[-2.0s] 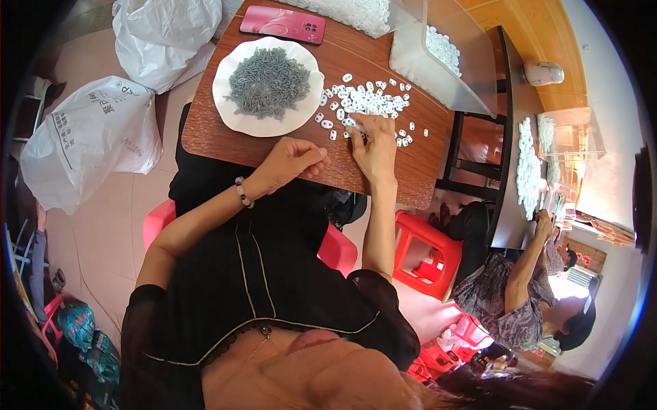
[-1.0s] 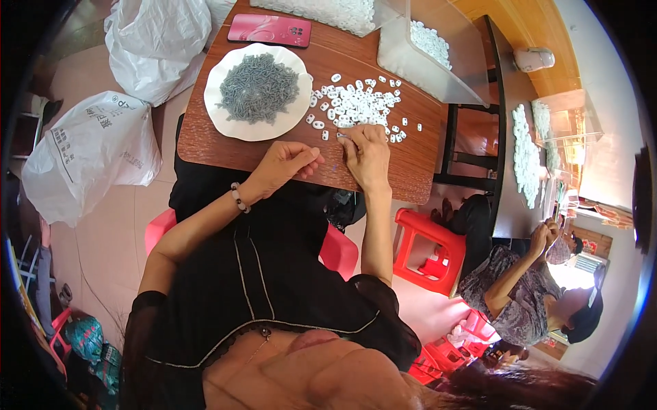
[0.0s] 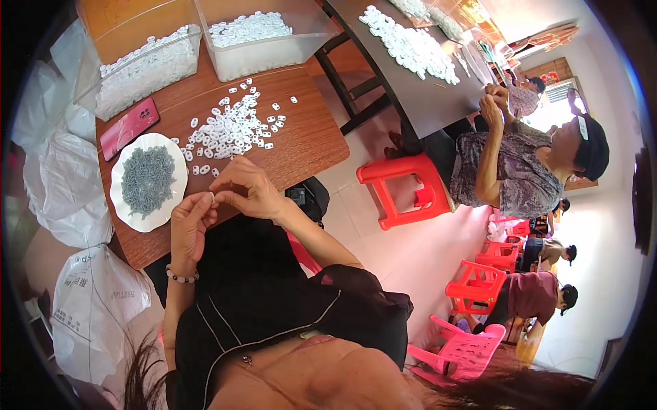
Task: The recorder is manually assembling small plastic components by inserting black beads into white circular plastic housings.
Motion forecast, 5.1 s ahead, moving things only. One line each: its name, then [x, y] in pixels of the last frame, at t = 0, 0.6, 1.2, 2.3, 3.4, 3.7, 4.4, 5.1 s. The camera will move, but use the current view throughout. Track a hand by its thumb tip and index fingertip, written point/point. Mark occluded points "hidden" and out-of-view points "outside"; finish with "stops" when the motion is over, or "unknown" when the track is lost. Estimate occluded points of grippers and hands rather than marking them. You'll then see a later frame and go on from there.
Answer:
white oval plastic housing half: [214, 196] [216, 196] [226, 184] [224, 185] [224, 184] [217, 192] [220, 200] [221, 201]
left hand: [205, 197]/[211, 195] [213, 200]/[214, 199] [138, 219]/[134, 215] [152, 195]/[148, 193] [152, 181]/[163, 191] [204, 196]/[208, 211] [212, 198]/[214, 214] [215, 200]/[215, 213]
right hand: [220, 199]/[218, 189] [219, 198]/[221, 195] [227, 183]/[228, 184] [225, 184]/[226, 185] [226, 184]/[226, 185] [219, 190]/[223, 194] [222, 198]/[227, 201] [223, 199]/[229, 201]

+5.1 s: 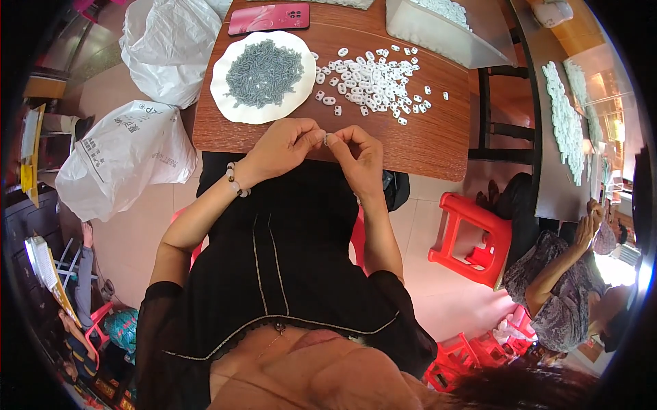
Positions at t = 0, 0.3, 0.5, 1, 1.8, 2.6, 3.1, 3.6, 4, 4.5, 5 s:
white oval plastic housing half: [327, 139] [325, 139] [327, 136] [333, 131] [331, 133] [334, 133] [332, 134] [330, 135] [330, 134] [375, 123] [377, 123]
left hand: [324, 135]/[314, 146] [320, 134]/[314, 141] [322, 131]/[315, 141] [322, 122]/[323, 139] [327, 130]/[323, 141] [322, 131]/[325, 134] [322, 132]/[325, 134] [321, 132]/[324, 135] [320, 133]/[324, 135] [328, 116]/[332, 104] [331, 104]/[331, 98]
right hand: [331, 138]/[334, 143] [329, 138]/[333, 143] [333, 136]/[334, 143] [339, 130]/[337, 138] [336, 131]/[334, 138] [340, 132]/[337, 139] [337, 133]/[335, 140] [335, 134]/[334, 141] [334, 133]/[334, 140] [377, 125]/[372, 128] [381, 125]/[376, 127]

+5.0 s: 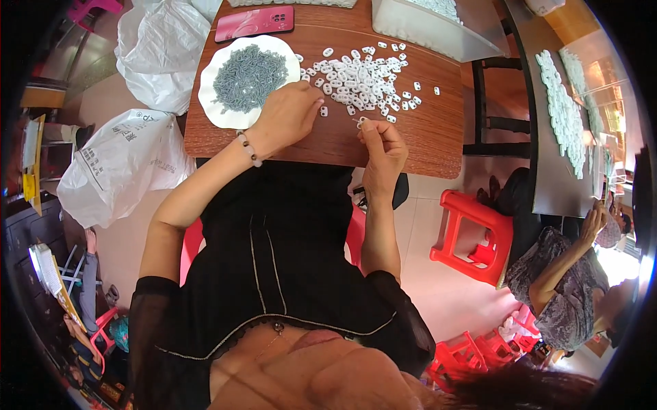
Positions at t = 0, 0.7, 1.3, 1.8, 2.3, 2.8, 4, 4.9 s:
white oval plastic housing half: [362, 122] [331, 131] [328, 135] [325, 136] [320, 140] [325, 152] stops
white oval plastic housing cover: hidden [309, 127] [314, 131] [315, 133] [315, 137] [322, 151] stops
left hand: [317, 105]/[317, 100] [303, 127]/[313, 125] [308, 131]/[317, 129] [309, 133]/[316, 131] [308, 136]/[313, 134] [315, 147]/[316, 156] [317, 152]/[316, 165] [316, 155]/[322, 163]
right hand: [367, 124]/[362, 126] [338, 130]/[334, 136] [332, 135]/[330, 138] [330, 135]/[329, 138] [321, 143]/[325, 141] [322, 160]/[315, 135] [318, 170]/[312, 139] [319, 167]/[310, 142]

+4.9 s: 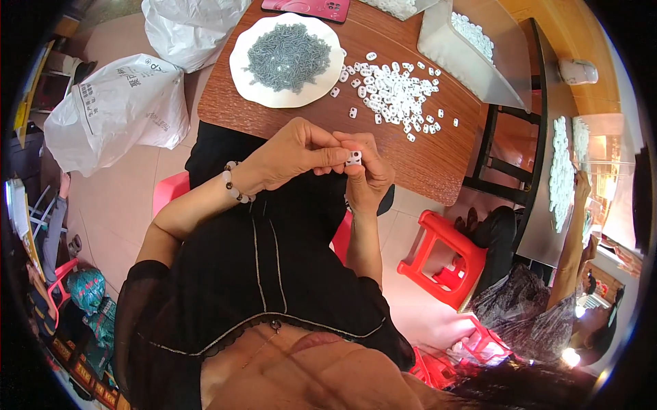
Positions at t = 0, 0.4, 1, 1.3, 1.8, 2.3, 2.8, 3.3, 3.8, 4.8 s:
white oval plastic housing half: [354, 160] [355, 160] [359, 154] [360, 151] [365, 146] [374, 145] [369, 142] [395, 127] hidden hidden
white oval plastic housing cover: [353, 158] [356, 158] [359, 152] [360, 148] [365, 143] [374, 143] [369, 140] [395, 124] hidden hidden
left hand: [348, 156]/[349, 164] [350, 157]/[353, 163] [352, 153]/[355, 161] [351, 146]/[355, 156] [357, 140]/[362, 151] [366, 138]/[365, 155] [361, 133]/[364, 149] [337, 130]/[341, 145] [327, 133]/[328, 146] [332, 130]/[333, 146]
right hand: [349, 169]/[342, 141] [353, 167]/[343, 142] [359, 162]/[348, 138] [360, 161]/[352, 128] [365, 156]/[356, 125] [372, 150]/[363, 129] [368, 148]/[362, 123] [394, 125]/[391, 110] [491, 50]/[502, 49] [372, 126]/[373, 125]

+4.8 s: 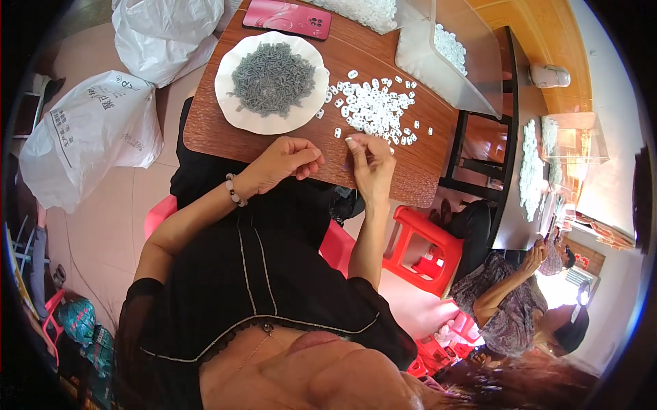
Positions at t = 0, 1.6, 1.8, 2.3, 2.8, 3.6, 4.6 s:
white oval plastic housing half: [349, 140] [326, 154] [332, 154] [335, 151] [334, 149] [334, 156] [328, 158]
left hand: [318, 152]/[319, 166] [320, 154]/[319, 154] [309, 136]/[309, 134] [275, 95]/[276, 91] [283, 93]/[282, 92] [322, 153]/[324, 156] [323, 156]/[324, 158]
right hand: [354, 143]/[355, 141] [326, 158]/[326, 156] [334, 156]/[333, 157] [337, 154]/[335, 155] [336, 154]/[334, 155] [336, 159]/[334, 162] [331, 160]/[330, 163]

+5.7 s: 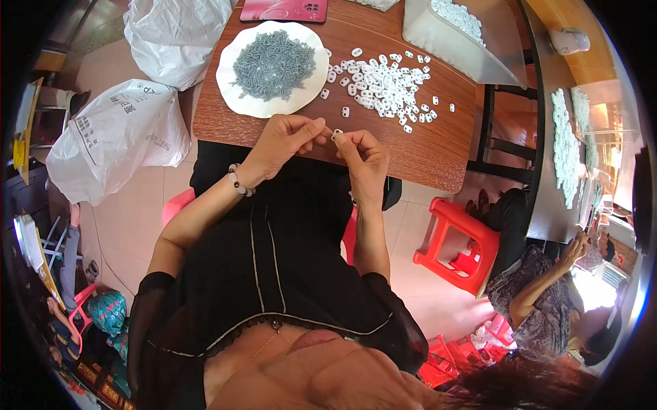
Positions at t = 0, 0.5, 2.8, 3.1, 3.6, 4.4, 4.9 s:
white oval plastic housing half: [337, 134] [333, 136] [336, 135] [338, 134] [380, 127] [388, 124] [378, 126]
white oval plastic housing cover: [345, 112] [345, 112] [345, 112] [345, 112] [345, 112] [351, 117] [354, 121]
left hand: [320, 124]/[327, 135] [322, 131]/[324, 136] [322, 125]/[330, 137] [317, 121]/[327, 135] [343, 123]/[339, 106] [364, 100]/[364, 93] [350, 117]/[354, 119]
right hand: [340, 137]/[338, 144] [337, 138]/[335, 145] [339, 138]/[337, 144] [342, 137]/[339, 144] [381, 131]/[377, 134] [390, 128]/[384, 131] [381, 130]/[375, 133]

